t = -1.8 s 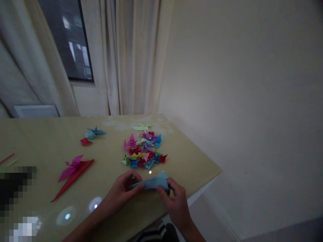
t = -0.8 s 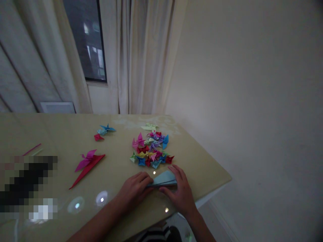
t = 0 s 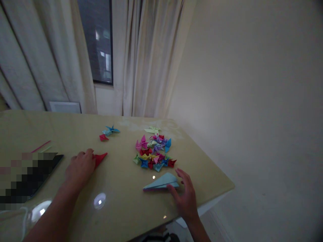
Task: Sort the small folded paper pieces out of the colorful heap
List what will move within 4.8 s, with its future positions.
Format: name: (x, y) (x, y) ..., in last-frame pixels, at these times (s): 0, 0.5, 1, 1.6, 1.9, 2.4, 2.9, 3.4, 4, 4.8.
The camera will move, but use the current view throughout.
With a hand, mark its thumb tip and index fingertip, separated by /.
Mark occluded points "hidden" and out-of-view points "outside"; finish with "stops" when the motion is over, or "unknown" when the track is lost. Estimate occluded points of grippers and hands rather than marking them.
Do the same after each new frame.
stack of folded papers with light blue top: (164, 182) (164, 182) (164, 182) (161, 181) (164, 183) (164, 182) (164, 188) (160, 190) (161, 189) (161, 181)
long red folded paper: (99, 159) (99, 159) (99, 159) (111, 151) (149, 170) (166, 173) (165, 183) (160, 186) (158, 188) hidden
magenta paper crane: (118, 158) (132, 158) (143, 146) (147, 146) stops
left hand: (94, 155)/(91, 153) (130, 160)/(130, 146) (125, 156)/(122, 143) (105, 156)/(109, 155) (139, 169)/(148, 155) (147, 178)/(157, 171) (156, 192)/(157, 182) (154, 192)/(153, 185) (151, 192)/(150, 186) (154, 188)/(153, 180)
right hand: (170, 182)/(177, 170) (160, 170)/(159, 162) (145, 146)/(144, 146) (157, 190)/(154, 190) (152, 191)/(156, 173) (173, 170)/(173, 171) (165, 180)/(167, 171) (160, 186)/(163, 179) (158, 185)/(163, 175) (156, 187)/(159, 171)

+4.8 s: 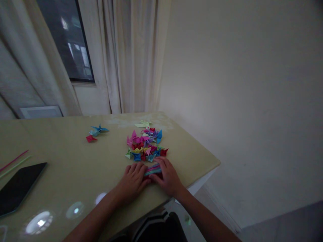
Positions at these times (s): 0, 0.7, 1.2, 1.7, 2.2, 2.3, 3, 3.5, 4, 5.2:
stack of folded papers with light blue top: (153, 170) (154, 168) (152, 167) (140, 151) (133, 150) stops
long red folded paper: hidden hidden (154, 171) (138, 160) (134, 155) (134, 155) (133, 158) stops
left hand: (149, 178)/(147, 171) (144, 174)/(148, 169) (145, 171)/(144, 171) (133, 157)/(135, 168) (127, 154)/(131, 171) (127, 154)/(131, 170) (124, 154)/(129, 163) (125, 153)/(131, 162) (124, 153)/(129, 158) (128, 154)/(133, 161)
right hand: (150, 176)/(152, 161) (154, 176)/(152, 159) (153, 178)/(158, 157) (137, 153)/(139, 146) (135, 152)/(137, 142) (135, 152)/(138, 144) (134, 153)/(135, 158) (135, 153)/(133, 152) (135, 152)/(134, 153) (135, 152)/(136, 157)

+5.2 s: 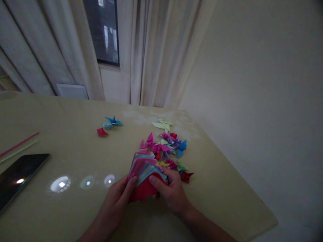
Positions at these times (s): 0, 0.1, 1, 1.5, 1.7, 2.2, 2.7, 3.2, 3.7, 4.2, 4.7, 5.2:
stack of folded papers with light blue top: (144, 170) (144, 170) (144, 169) (142, 170) (142, 169) (144, 170) (144, 171) (151, 178) (149, 178) (151, 181) stops
long red folded paper: (144, 190) (144, 189) (144, 189) (144, 189) (144, 189) (145, 189) (147, 191) (154, 199) (153, 200) stops
left hand: (140, 177)/(144, 184) (139, 176)/(144, 185) (137, 175)/(140, 184) (136, 173)/(142, 178) (136, 173)/(141, 174) (137, 175)/(141, 188) (139, 177)/(144, 178) (145, 181)/(147, 190) (142, 179)/(146, 183) (138, 178)/(142, 188) (141, 181)/(148, 188) (143, 180)/(146, 189)
right hand: (150, 176)/(149, 180) (150, 175)/(148, 179) (151, 176)/(151, 182) (151, 176)/(149, 179) (151, 176)/(149, 178) (152, 175)/(150, 173) (153, 177)/(150, 170) (158, 168)/(159, 175) (157, 168)/(156, 168) (157, 166)/(157, 168) (158, 165)/(161, 166) (159, 165)/(160, 162)

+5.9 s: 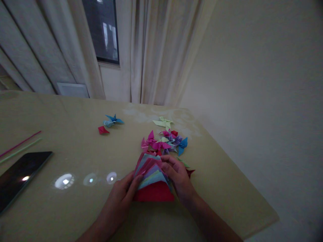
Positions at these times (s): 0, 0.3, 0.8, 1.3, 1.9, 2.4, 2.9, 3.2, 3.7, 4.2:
stack of folded papers with light blue top: (151, 172) (149, 171) (149, 171) (147, 170) (148, 169) (150, 169) (161, 207) (165, 200) (157, 229) (142, 222)
long red folded paper: (154, 193) (154, 189) (155, 191) (155, 189) (154, 187) (151, 177) (150, 197) (149, 212) (148, 236) (150, 222)
left hand: (143, 175)/(147, 176) (142, 173)/(147, 177) (141, 173)/(148, 177) (144, 174)/(146, 181) (145, 173)/(146, 182) (146, 180)/(148, 170) (150, 192)/(149, 193) (147, 188)/(147, 186) (142, 207)/(135, 204) (108, 132)/(105, 130)
right hand: (160, 164)/(158, 162) (155, 168)/(158, 167) (155, 167)/(160, 169) (155, 167)/(161, 164) (156, 165)/(157, 169) (162, 168)/(154, 168) (143, 207)/(152, 193) (145, 199)/(150, 185) (143, 224)/(149, 210) (146, 226)/(153, 209)

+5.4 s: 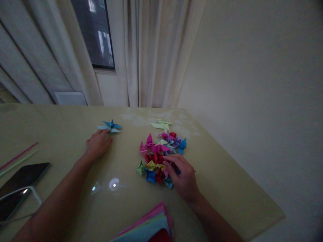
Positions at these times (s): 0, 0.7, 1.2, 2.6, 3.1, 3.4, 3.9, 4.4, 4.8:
stack of folded papers with light blue top: (147, 225) (147, 225) (147, 225) outside (155, 208) (157, 206) (163, 202) (162, 203) (165, 203)
long red folded paper: (160, 237) (160, 237) hidden outside (151, 211) (153, 211) hidden hidden hidden
pale blue paper crane: (107, 130) (166, 160) (173, 145) stops
bright blue paper crane: (113, 125) (113, 125) (113, 124) (162, 138) stops
left hand: (111, 137)/(110, 132) (163, 162)/(162, 162) (114, 130)/(112, 127) (165, 233)/outside (146, 222)/(146, 213) (148, 226)/(148, 211) (155, 216)/(161, 195) (157, 211)/(157, 207) (161, 212)/(159, 204)
right hand: (166, 162)/(162, 159) (168, 160)/(166, 162) (181, 147)/(179, 145) (188, 143)/(186, 142) (190, 144)/(188, 142) (188, 144)/(186, 143) stops

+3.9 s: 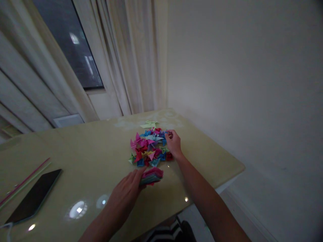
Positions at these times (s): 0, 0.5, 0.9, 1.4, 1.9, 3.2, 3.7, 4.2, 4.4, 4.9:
stack of folded papers with light blue top: (150, 177) (151, 179) (156, 181) (158, 182) (159, 181) (155, 176) (159, 182) stops
left hand: (144, 185)/(148, 171) (146, 183)/(147, 182) (152, 186)/(151, 182) (150, 186)/(150, 182) (152, 185)/(152, 184) (143, 186)/(148, 181) (144, 190)/(152, 182) (149, 186)/(153, 183) stops

